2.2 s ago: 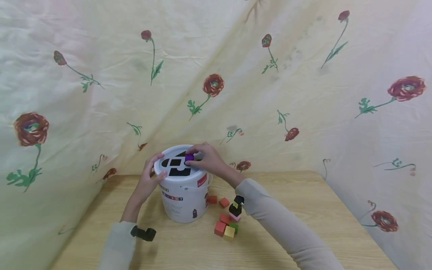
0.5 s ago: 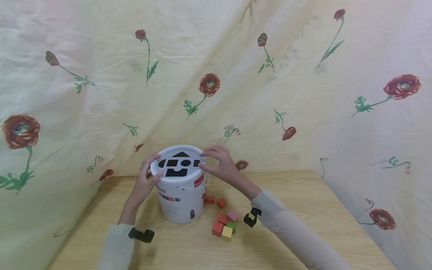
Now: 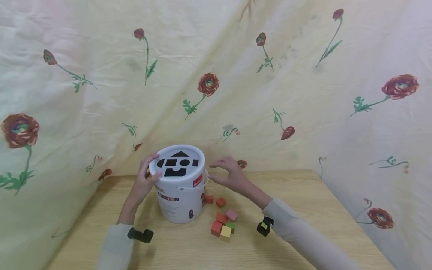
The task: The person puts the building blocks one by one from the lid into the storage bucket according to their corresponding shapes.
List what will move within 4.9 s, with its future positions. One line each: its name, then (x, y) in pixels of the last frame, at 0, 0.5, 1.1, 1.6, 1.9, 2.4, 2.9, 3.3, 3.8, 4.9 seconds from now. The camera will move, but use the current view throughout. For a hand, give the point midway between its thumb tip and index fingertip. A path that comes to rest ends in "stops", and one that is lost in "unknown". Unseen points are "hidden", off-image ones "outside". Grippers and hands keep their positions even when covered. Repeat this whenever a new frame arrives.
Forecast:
pink half-round block: (232, 215) (232, 215) (232, 215) (232, 215) (230, 215) (232, 216) (231, 217) (232, 216) (232, 211) (200, 165)
right hand: (216, 173) (226, 193) (233, 209) (236, 211) (236, 214) (238, 216) (237, 218) (239, 218) (239, 212) (210, 167)

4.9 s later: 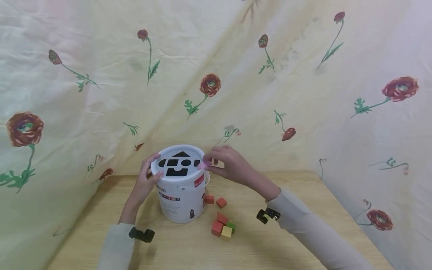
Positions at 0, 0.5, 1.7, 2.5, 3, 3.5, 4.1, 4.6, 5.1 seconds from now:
pink half-round block: (203, 164) (186, 155) (164, 157) (162, 161) hidden hidden hidden hidden hidden
right hand: (212, 167) (196, 154) (170, 155) (166, 158) (168, 159) (172, 160) (194, 162) (220, 167) (229, 186)

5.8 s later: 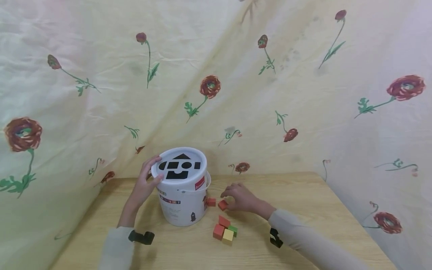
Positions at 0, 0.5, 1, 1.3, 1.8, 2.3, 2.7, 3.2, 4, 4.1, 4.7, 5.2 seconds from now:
orange-red rectangular block: (223, 205) (223, 205) (223, 205) (224, 206) (225, 206) (225, 199) (221, 175) (207, 160) (198, 161) stops
right hand: (230, 203) (230, 205) (231, 205) (233, 206) (234, 207) (234, 199) (230, 177) (217, 162) (207, 161) (206, 161) (203, 161) (203, 163)

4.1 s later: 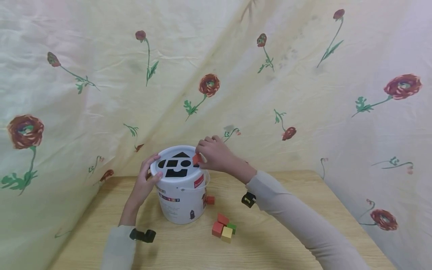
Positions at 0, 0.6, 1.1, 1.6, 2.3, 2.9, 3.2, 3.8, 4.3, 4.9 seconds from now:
right hand: (205, 159) (202, 159) (202, 160) (202, 161) (202, 160) (204, 158) (214, 160) (225, 186) (219, 200) (219, 204)

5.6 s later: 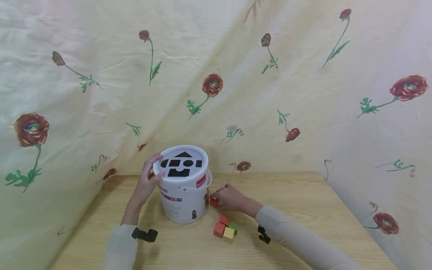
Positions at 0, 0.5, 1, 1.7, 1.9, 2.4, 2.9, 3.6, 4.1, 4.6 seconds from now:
orange-red rectangular block: (215, 202) (218, 203) (218, 202) (217, 190) (217, 182) (216, 162) (202, 156) (202, 159) stops
right hand: (220, 204) (224, 207) (224, 204) (224, 190) (224, 183) (222, 164) (209, 156) (208, 159) stops

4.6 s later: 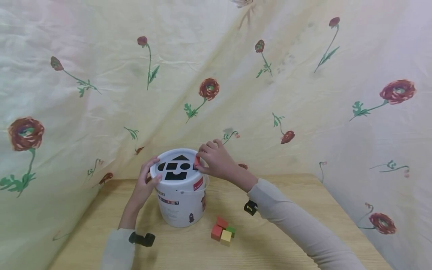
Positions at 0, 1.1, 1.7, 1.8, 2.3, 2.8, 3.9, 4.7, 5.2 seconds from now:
red triangular block: (222, 222) (222, 222) (222, 222) (222, 222) (222, 222) (222, 222) (218, 220) (218, 214) (219, 212)
right hand: (204, 163) (204, 162) (207, 163) (209, 164) (222, 189) (225, 214) (223, 221) (226, 214) (226, 213)

